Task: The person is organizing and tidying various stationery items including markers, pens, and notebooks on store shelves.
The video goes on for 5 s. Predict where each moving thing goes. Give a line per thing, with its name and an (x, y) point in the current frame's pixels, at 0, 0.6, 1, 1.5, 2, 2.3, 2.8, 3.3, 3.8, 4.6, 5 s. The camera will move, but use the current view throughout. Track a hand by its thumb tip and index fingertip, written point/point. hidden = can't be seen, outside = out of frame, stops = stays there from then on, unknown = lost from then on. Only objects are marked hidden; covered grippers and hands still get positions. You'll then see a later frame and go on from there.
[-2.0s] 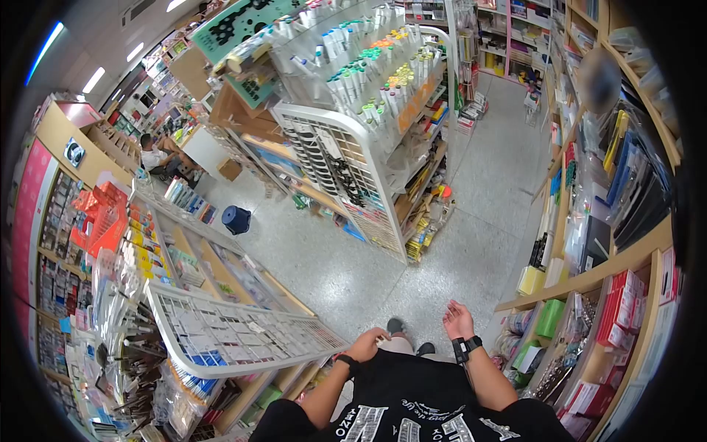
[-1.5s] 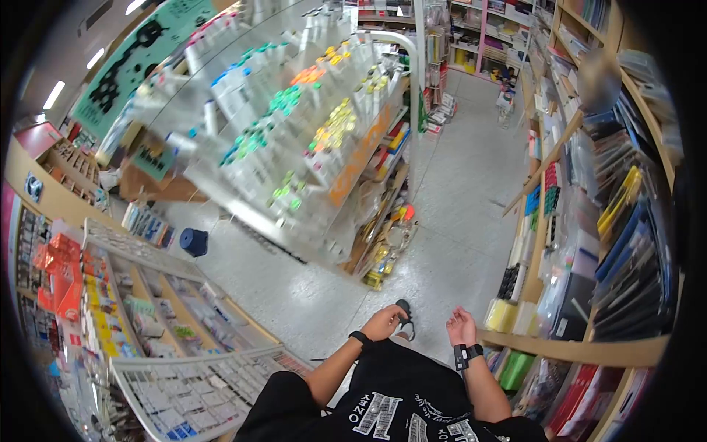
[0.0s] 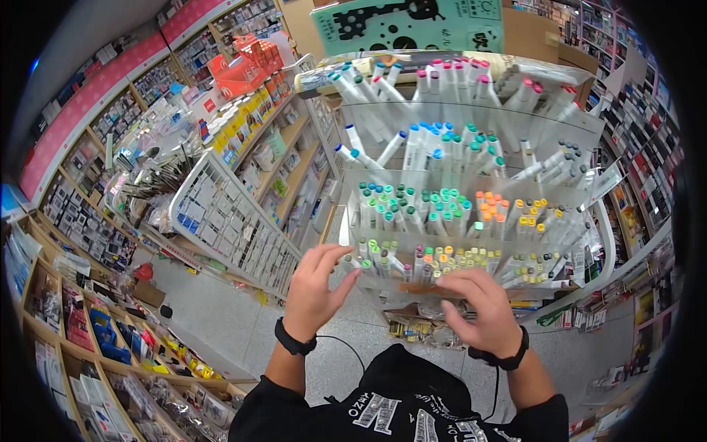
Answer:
bunch of white markers with dark blue caps: (367, 152) (367, 152) (367, 152) (367, 152) (367, 152) (367, 152) (367, 152) (367, 152) (367, 151) (351, 151) (356, 150)
bunch of white markers with light green caps: (373, 257) (354, 252) (368, 260) stops
left hand: (356, 274)/(350, 250) (342, 268)/(338, 241) (368, 269)/(365, 239) (369, 259)/(366, 247) (401, 265)/(399, 242) (434, 271)/(433, 238) (428, 275)/(428, 244) (334, 181)/(315, 142) (339, 143)/(345, 124) (323, 149)/(327, 114) (329, 150)/(330, 133)
right hand: (447, 307)/(443, 283) (361, 272)/(352, 244) (377, 270)/(370, 245) (395, 266)/(382, 250) (447, 260)/(438, 241) (463, 262)/(457, 247) (480, 238)/(481, 224) (429, 210)/(421, 184) (405, 141)/(395, 132) (344, 145)/(335, 122) (342, 148)/(343, 133)

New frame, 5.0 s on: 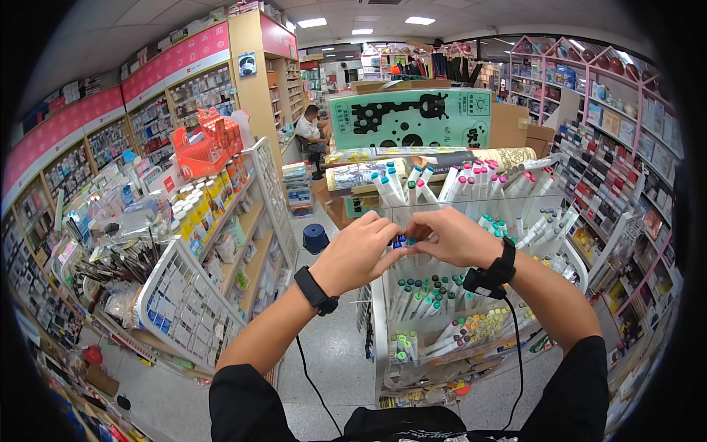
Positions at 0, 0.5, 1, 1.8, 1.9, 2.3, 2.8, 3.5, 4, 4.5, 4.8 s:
white marker with pink-red cap: (429, 196) (429, 196) (429, 196) (429, 196) (429, 196) (429, 196) (429, 196) (446, 173) (454, 180) (443, 186) hidden
bunch of white markers with teal caps: (390, 188) (390, 188) (390, 188) (391, 187) (391, 187) (403, 188) (401, 188) (413, 186) (422, 180) (449, 174) (449, 174)
bunch of white markers with magenta caps: hidden hidden hidden hidden hidden hidden hidden hidden hidden (455, 183) (441, 183)
left hand: (405, 254)/(399, 237) (411, 254)/(394, 237) (396, 202)/(378, 166) (400, 191)/(392, 162) (401, 189)/(393, 159) (414, 181)/(415, 153) (410, 177)/(408, 147) (417, 173)/(413, 165) (408, 169)/(406, 155) (425, 197)/(426, 179) (430, 193)/(430, 174)
right hand: (414, 251)/(412, 236) (409, 234)/(403, 224) (426, 191)/(423, 158) (412, 174)/(403, 159) (413, 174)/(406, 160) (439, 160)/(439, 151) (416, 167)/(414, 156) (461, 146)/(463, 145) (485, 169)/(476, 154) (460, 175)/(454, 162) (444, 179)/(439, 166)

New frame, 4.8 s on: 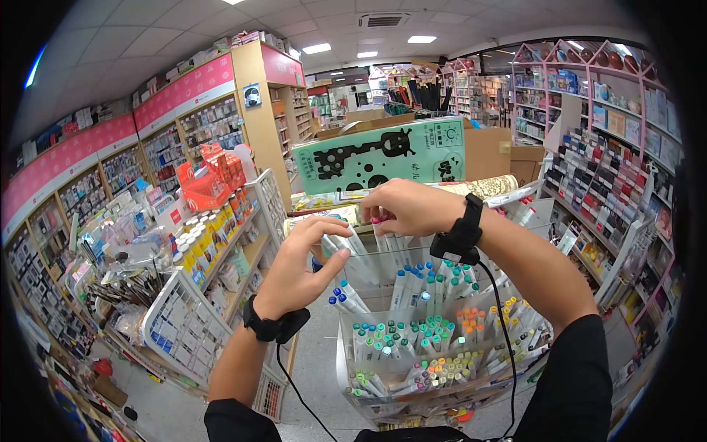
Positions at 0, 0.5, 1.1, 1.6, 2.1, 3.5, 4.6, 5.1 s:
left hand: (345, 255)/(347, 236) (345, 258)/(348, 239) (337, 263)/(339, 244) (359, 261)/(363, 226) (393, 254)/(402, 235) (365, 292)/(370, 272) (370, 306)/(381, 279) (336, 317)/(344, 298)
right hand: (379, 233)/(375, 220) (398, 203)/(424, 211) (394, 239)/(403, 210) (402, 215)/(401, 198) (448, 227)/(443, 201) (433, 282)/(431, 262) (409, 266)/(418, 260) (391, 291)/(397, 286)

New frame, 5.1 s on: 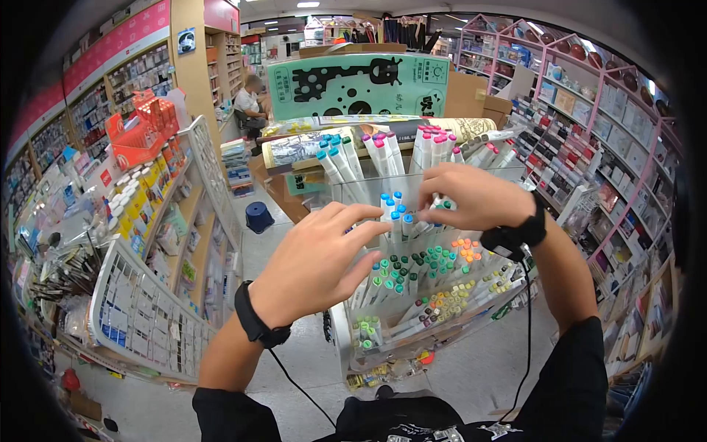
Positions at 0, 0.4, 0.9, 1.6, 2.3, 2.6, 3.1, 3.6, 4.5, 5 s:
left hand: (378, 259)/(386, 231) (377, 260)/(387, 237) (429, 259)/(442, 228) (482, 229)/(488, 195) (499, 207)/(484, 200) (513, 208)/(500, 200) (524, 219)/(520, 196) (524, 220)/(517, 195) (546, 217)/(545, 194) (538, 210)/(538, 193)
right hand: (422, 221)/(424, 216) (430, 219)/(431, 213) (485, 222)/(479, 183) (494, 199)/(490, 184) (570, 225)/(567, 220) (584, 238)/(582, 233) (572, 216)/(569, 206) (529, 211)/(527, 198) (551, 217)/(548, 186) (536, 212)/(533, 193)

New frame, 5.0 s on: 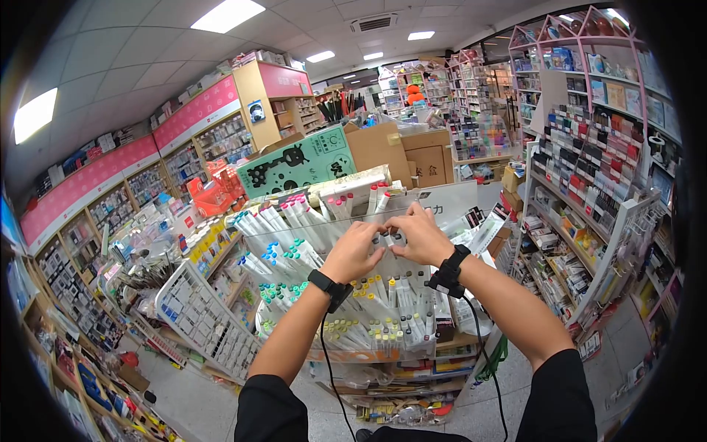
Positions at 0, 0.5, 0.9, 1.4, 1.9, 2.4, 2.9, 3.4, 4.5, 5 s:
bunch of white markers with grey caps: (392, 239) (404, 238) (407, 239) (413, 240) (404, 240) (408, 234) stops
left hand: (383, 250)/(383, 231) (387, 249)/(385, 232) (384, 249)/(378, 241) (365, 243)/(358, 237) (372, 262)/(370, 251) (394, 289)/(389, 275) (379, 284)/(374, 279) (380, 289)/(372, 285) (404, 329)/(403, 308) (408, 322)/(406, 312)
right hand: (392, 252)/(387, 231) (401, 255)/(396, 239) (396, 251)/(398, 238) (407, 244)/(410, 235) (399, 237)/(410, 225) (412, 281)/(410, 271) (399, 289)/(392, 279) (405, 286)/(401, 278) (429, 333)/(431, 319) (422, 326)/(423, 320)

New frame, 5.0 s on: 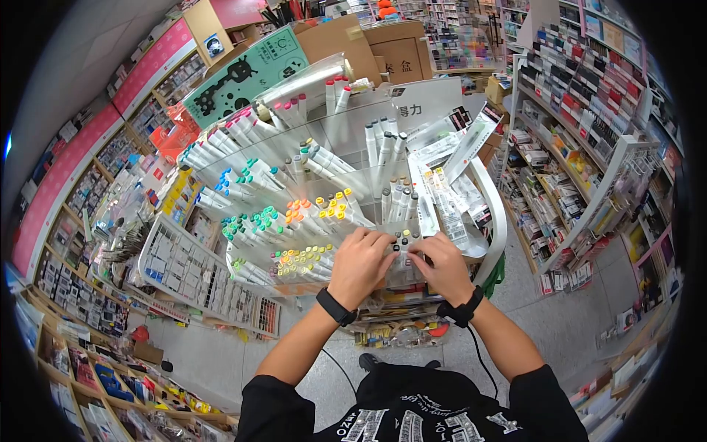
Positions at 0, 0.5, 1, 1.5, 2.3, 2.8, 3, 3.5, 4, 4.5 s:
left hand: (395, 254)/(392, 241) (403, 255)/(398, 239) (398, 252)/(396, 239) (370, 262)/(364, 241) (348, 289)/(342, 264) (250, 291)/(231, 273) (248, 290)/(237, 270) (255, 274)/(251, 258) (247, 269)/(246, 256) (251, 269)/(249, 254)
right hand: (413, 258)/(413, 251) (420, 270)/(424, 249) (420, 261)/(422, 246) (421, 257)/(427, 251) (389, 274)/(387, 252) (339, 315)/(334, 299) (301, 311)/(295, 296) (258, 288)/(251, 270) (262, 271)/(254, 257) (264, 269)/(258, 257)

